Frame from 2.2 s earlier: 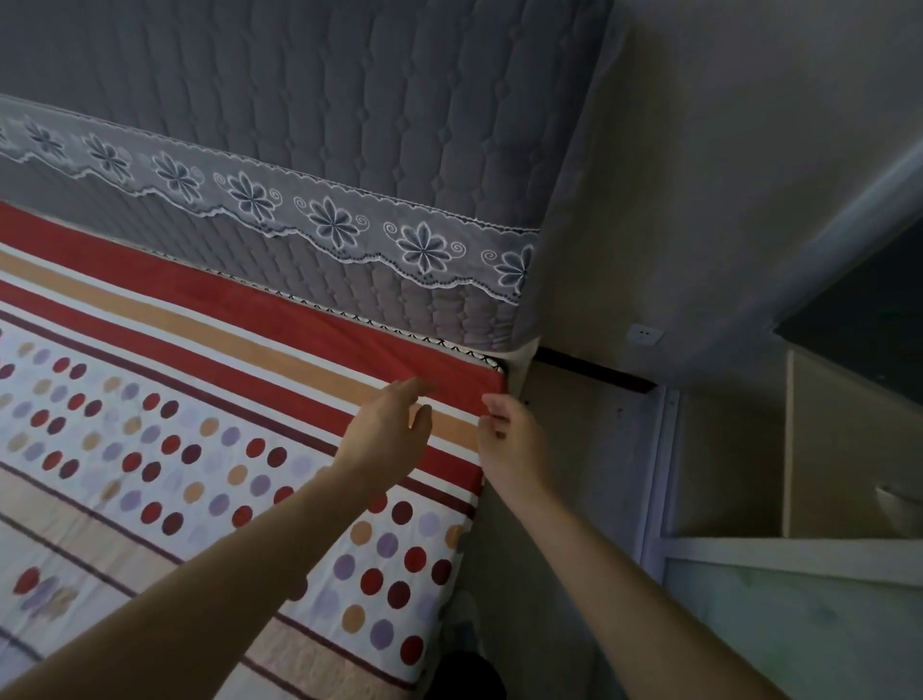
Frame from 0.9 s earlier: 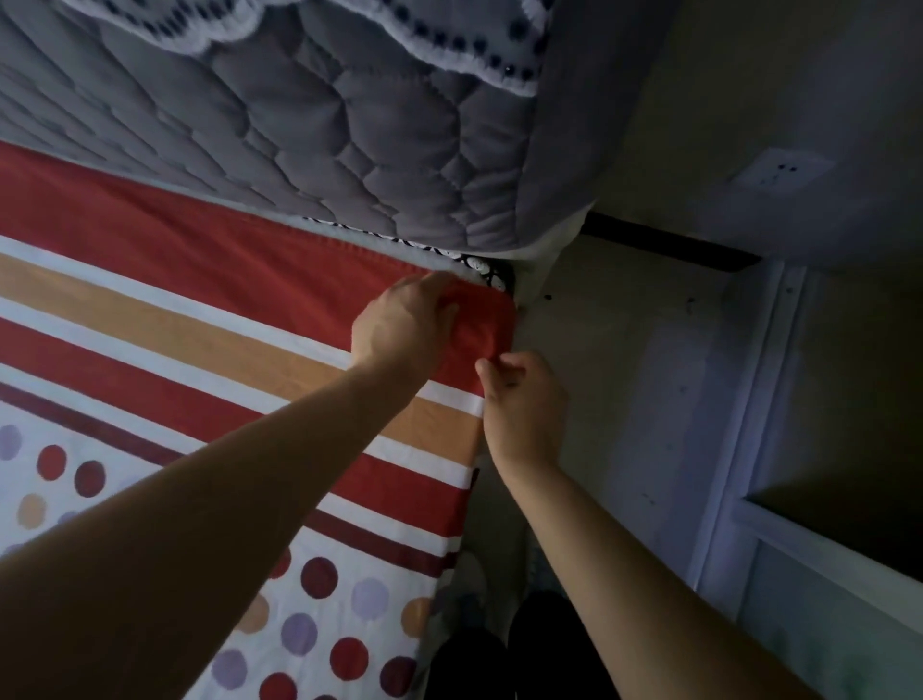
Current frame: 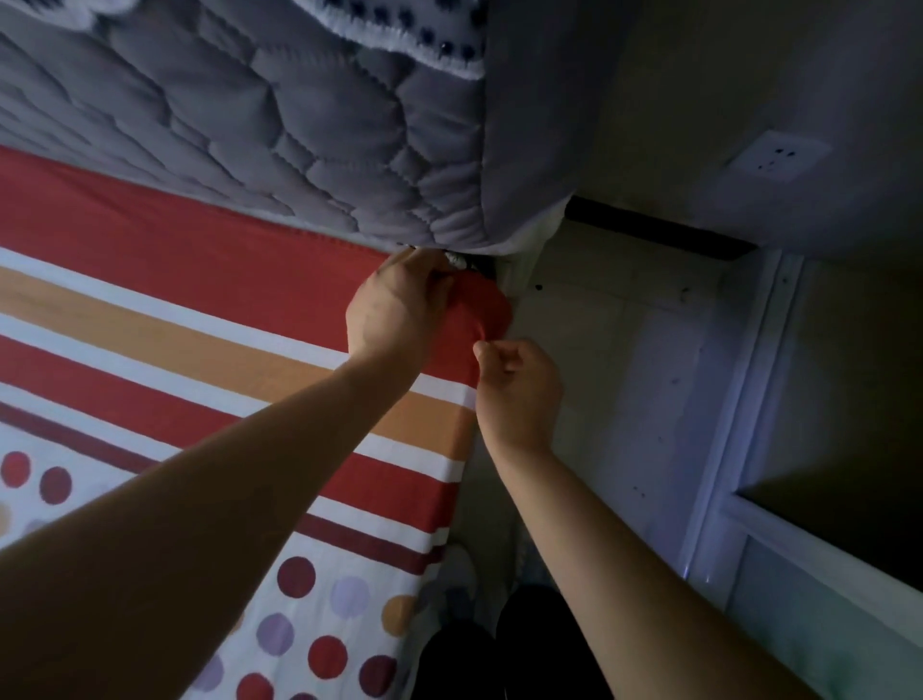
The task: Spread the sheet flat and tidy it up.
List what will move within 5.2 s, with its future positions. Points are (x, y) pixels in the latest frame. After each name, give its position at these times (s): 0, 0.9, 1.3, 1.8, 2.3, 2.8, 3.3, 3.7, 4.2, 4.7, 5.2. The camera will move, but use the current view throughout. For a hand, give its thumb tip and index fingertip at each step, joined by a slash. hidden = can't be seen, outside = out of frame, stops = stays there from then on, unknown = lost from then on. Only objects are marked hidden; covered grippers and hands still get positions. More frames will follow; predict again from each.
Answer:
striped and polka-dot bed sheet: (231, 368) (182, 350) (196, 347) outside stops
left hand: (443, 275)/(450, 261) (332, 242)/(333, 246) (333, 235)/(335, 234) (295, 260)/(299, 252) unknown
right hand: (482, 340)/(482, 357) (480, 330)/(481, 338) (482, 325)/(486, 331) (439, 317)/(446, 305) outside unknown

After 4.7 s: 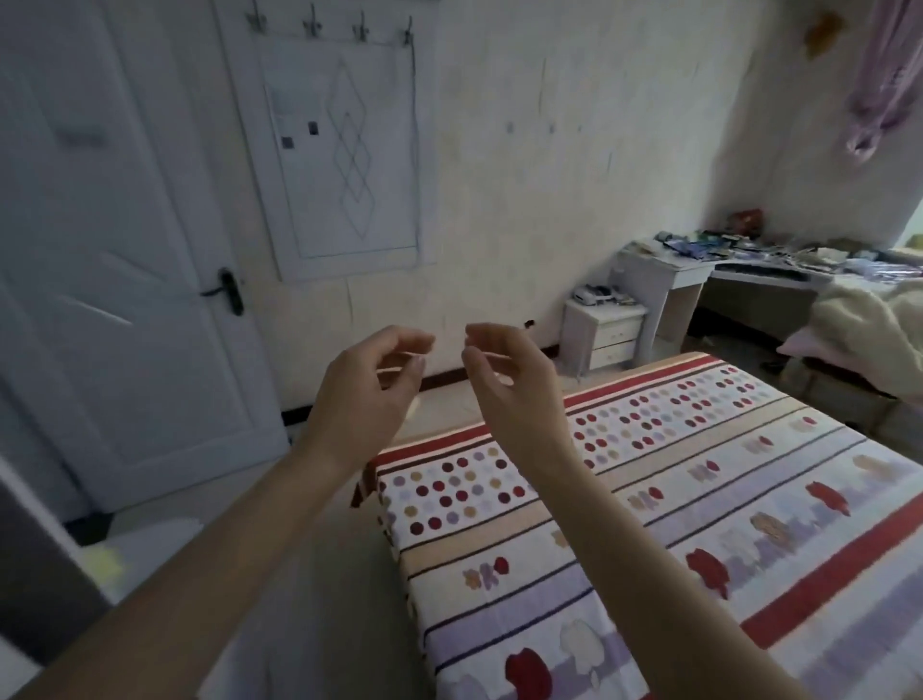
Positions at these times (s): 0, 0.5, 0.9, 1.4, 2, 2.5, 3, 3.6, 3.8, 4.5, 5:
left hand: (422, 355)/(435, 339) (318, 285)/(323, 274) (279, 248)/(284, 240) (321, 229)/(325, 223) (367, 199)/(372, 195) (424, 192)/(426, 186) (495, 195)/(499, 190) (581, 195)/(586, 191) (606, 195)/(611, 191) (692, 196)/(698, 192) (738, 196)/(744, 192)
right hand: (466, 350)/(464, 327) (342, 281)/(339, 269) (299, 246)/(298, 238) (336, 230)/(337, 225) (384, 205)/(384, 200) (432, 197)/(432, 192) (503, 200)/(506, 195) (591, 203)/(594, 200) (618, 199)/(620, 196) (708, 200)/(711, 197) (750, 199)/(753, 196)

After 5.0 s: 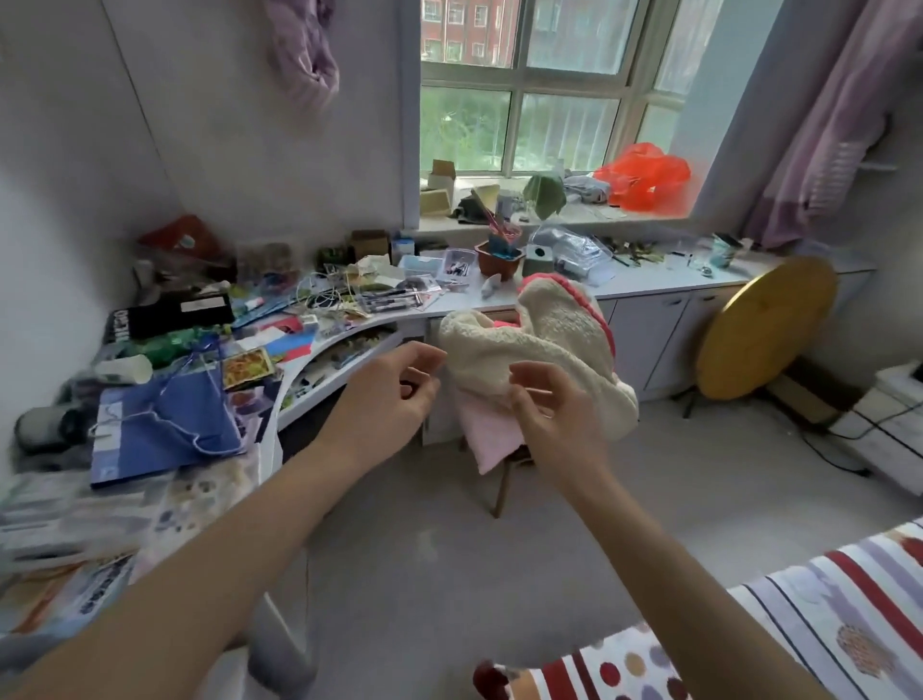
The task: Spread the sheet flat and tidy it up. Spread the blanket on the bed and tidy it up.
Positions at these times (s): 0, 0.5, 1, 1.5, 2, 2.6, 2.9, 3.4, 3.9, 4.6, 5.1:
cream fleece and coral red blanket: (541, 351) (541, 351) (541, 351) (541, 351) (541, 351) (541, 351) (541, 351) (539, 355) (540, 372) (540, 384) (547, 358)
left hand: (436, 379)/(450, 358) (477, 299)/(486, 289) (519, 291)/(523, 277) (521, 324)/(514, 298) (545, 341)/(521, 306) (546, 349)/(525, 312) (541, 345)/(523, 307) (541, 357)/(527, 318) (544, 368)/(526, 340) (535, 368)/(531, 356) (552, 340)/(546, 325)
right hand: (513, 385)/(509, 368) (523, 302)/(521, 289) (552, 293)/(557, 282) (545, 319)/(552, 299) (557, 316)/(558, 287) (563, 313)/(565, 282) (565, 315)/(575, 282) (553, 323)/(562, 294) (553, 341)/(557, 314) (552, 349)/(553, 331) (566, 322)/(568, 308)

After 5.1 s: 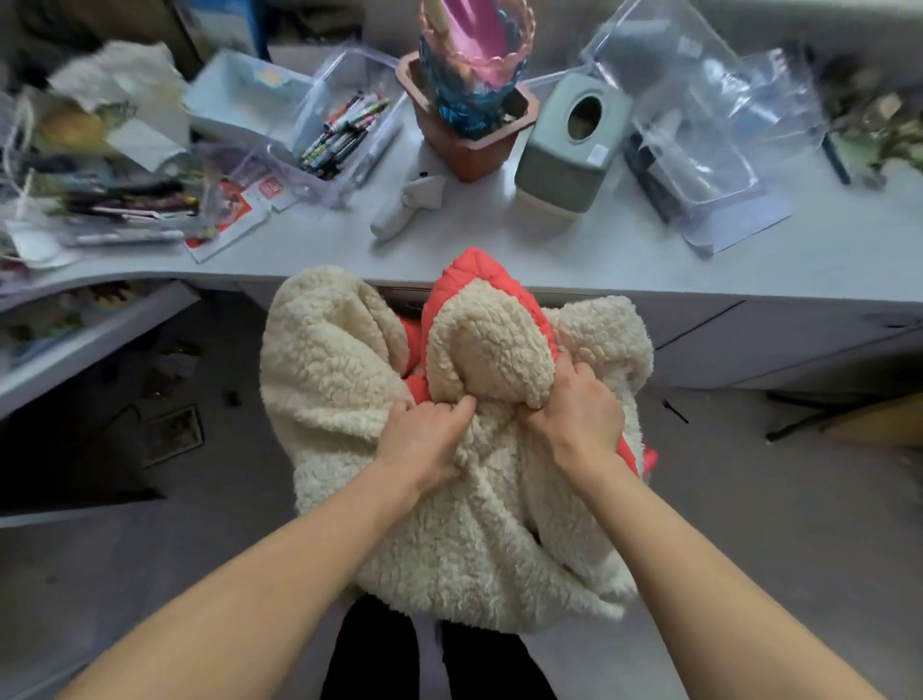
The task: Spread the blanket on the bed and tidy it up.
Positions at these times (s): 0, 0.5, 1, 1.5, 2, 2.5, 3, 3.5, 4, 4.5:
cream fleece and coral red blanket: (469, 440) (534, 465) (727, 598) outside outside hidden hidden hidden hidden hidden
left hand: (460, 455)/(466, 404) (551, 482)/(583, 416) (827, 698)/outside unknown
right hand: (528, 405)/(560, 355) (657, 434)/(732, 393) outside unknown

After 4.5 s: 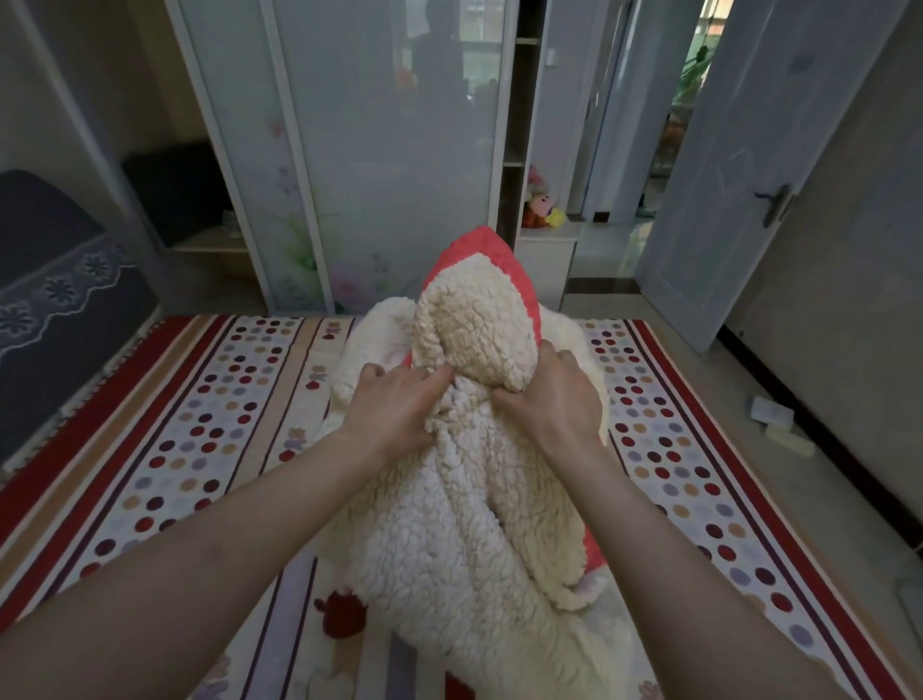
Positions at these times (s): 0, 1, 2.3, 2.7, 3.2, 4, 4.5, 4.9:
cream fleece and coral red blanket: (469, 462) (448, 582) (450, 604) (454, 581) (450, 554) (455, 565) (444, 621) (426, 631)
left hand: (439, 423)/(446, 373) (429, 522)/(440, 480) (426, 545)/(432, 515) (430, 540)/(433, 512) (396, 537)/(390, 521) (226, 691)/(228, 672) outside outside
right hand: (490, 385)/(534, 354) (464, 491)/(492, 470) (450, 511)/(480, 493) (449, 516)/(483, 496) (434, 537)/(448, 506) (289, 696)/(304, 680) outside outside

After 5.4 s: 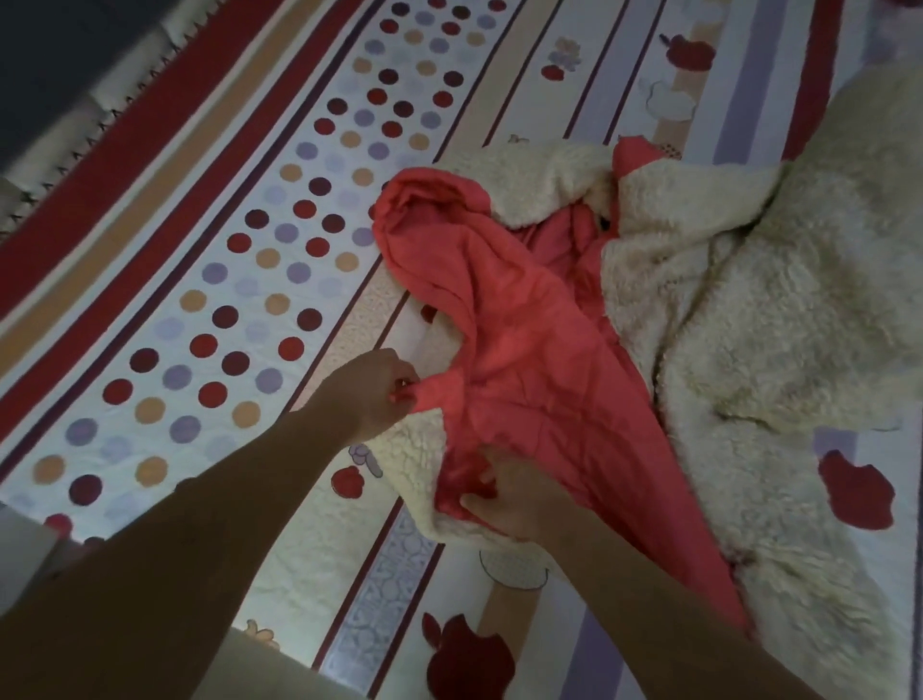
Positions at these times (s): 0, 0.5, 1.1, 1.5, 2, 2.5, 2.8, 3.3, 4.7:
cream fleece and coral red blanket: (642, 361) (620, 383) (519, 410) (492, 426) (489, 433) (534, 401) stops
left hand: (413, 395)/(419, 379) (284, 495)/(297, 499) (60, 564)/(65, 559) (42, 617)/(56, 598) (43, 588)/(66, 579) (135, 564)/(163, 548) (226, 563)/(247, 548) (506, 520)/(520, 504) (699, 352)/(686, 327)
right hand: (463, 498)/(476, 461) (416, 582)/(425, 542) (213, 689)/(221, 654) (202, 681)/(215, 650) (184, 690)/(201, 658) (250, 639)/(257, 627) (342, 610)/(342, 594) (607, 573)/(603, 553) (772, 298)/(741, 276)

